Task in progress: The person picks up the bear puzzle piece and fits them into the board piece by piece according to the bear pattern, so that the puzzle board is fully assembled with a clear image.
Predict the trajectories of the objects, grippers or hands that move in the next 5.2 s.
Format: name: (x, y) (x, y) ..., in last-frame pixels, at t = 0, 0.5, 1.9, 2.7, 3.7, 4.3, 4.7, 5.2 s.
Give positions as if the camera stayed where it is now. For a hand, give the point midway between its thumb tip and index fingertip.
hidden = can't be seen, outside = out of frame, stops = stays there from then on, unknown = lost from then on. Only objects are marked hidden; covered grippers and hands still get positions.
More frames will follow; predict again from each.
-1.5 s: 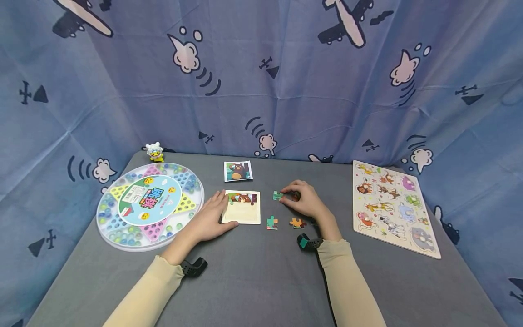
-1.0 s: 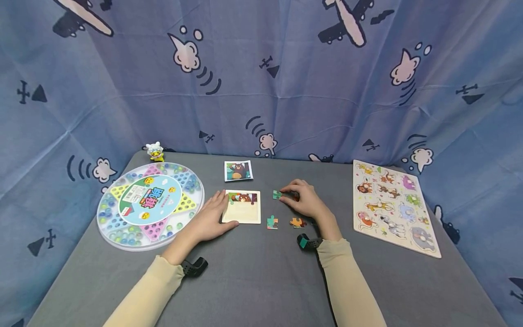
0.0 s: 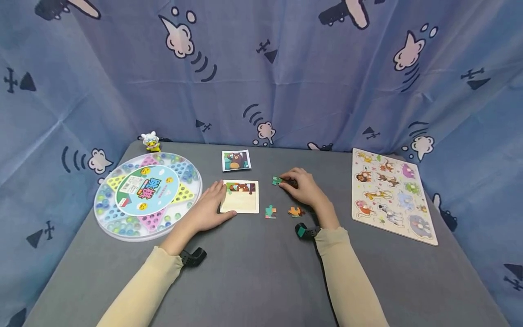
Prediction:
green jigsaw piece: (276, 181) (276, 176) (231, 196) stops
right hand: (288, 181) (288, 177) (243, 197) (241, 197) (241, 196) (241, 197) (245, 192) (271, 175)

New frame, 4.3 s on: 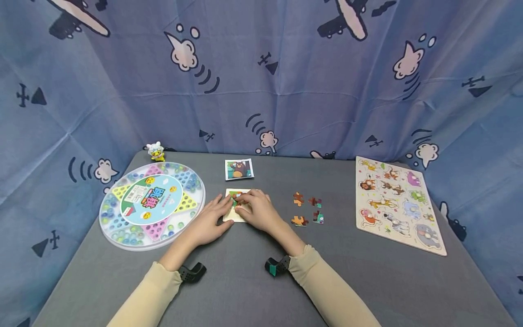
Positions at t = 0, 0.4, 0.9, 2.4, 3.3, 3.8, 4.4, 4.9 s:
orange-brown jigsaw piece: (298, 198) (298, 198) hidden (298, 198) (299, 190) (299, 189) (297, 180) (286, 174)
right hand: (244, 205) (248, 200) (274, 182) (310, 198) (310, 190) (311, 188) (307, 181) (297, 173)

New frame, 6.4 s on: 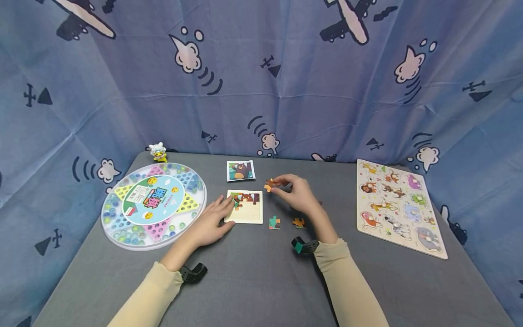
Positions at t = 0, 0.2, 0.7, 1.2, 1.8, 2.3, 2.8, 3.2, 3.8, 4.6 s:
orange-brown jigsaw piece: (270, 185) (265, 190) (247, 202) (244, 204) stops
right hand: (281, 186) (276, 189) (259, 201) (254, 205) stops

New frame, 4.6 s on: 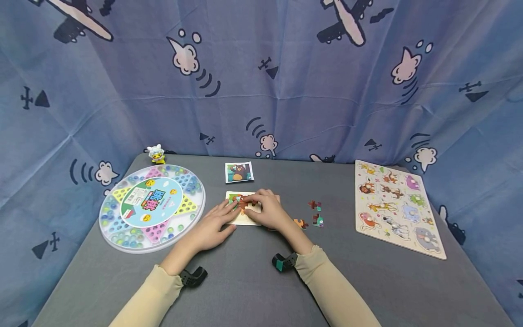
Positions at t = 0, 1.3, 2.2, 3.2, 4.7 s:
right hand: (252, 205) (253, 203) (315, 196) (328, 204) (327, 205)

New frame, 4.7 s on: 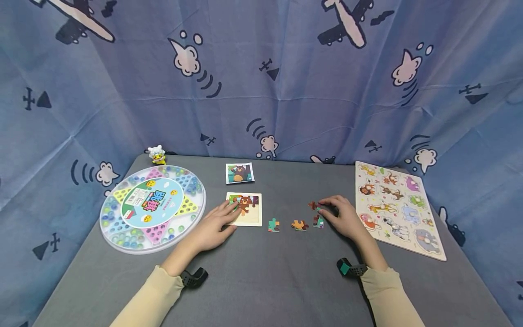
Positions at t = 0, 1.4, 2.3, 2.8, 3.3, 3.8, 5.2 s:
dark brown and purple jigsaw piece: (315, 205) (317, 202) (304, 194) (279, 197) (258, 203) (256, 206) (254, 207)
right hand: (328, 206) (330, 203) (316, 195) (292, 198) (270, 203) (265, 206) (265, 210)

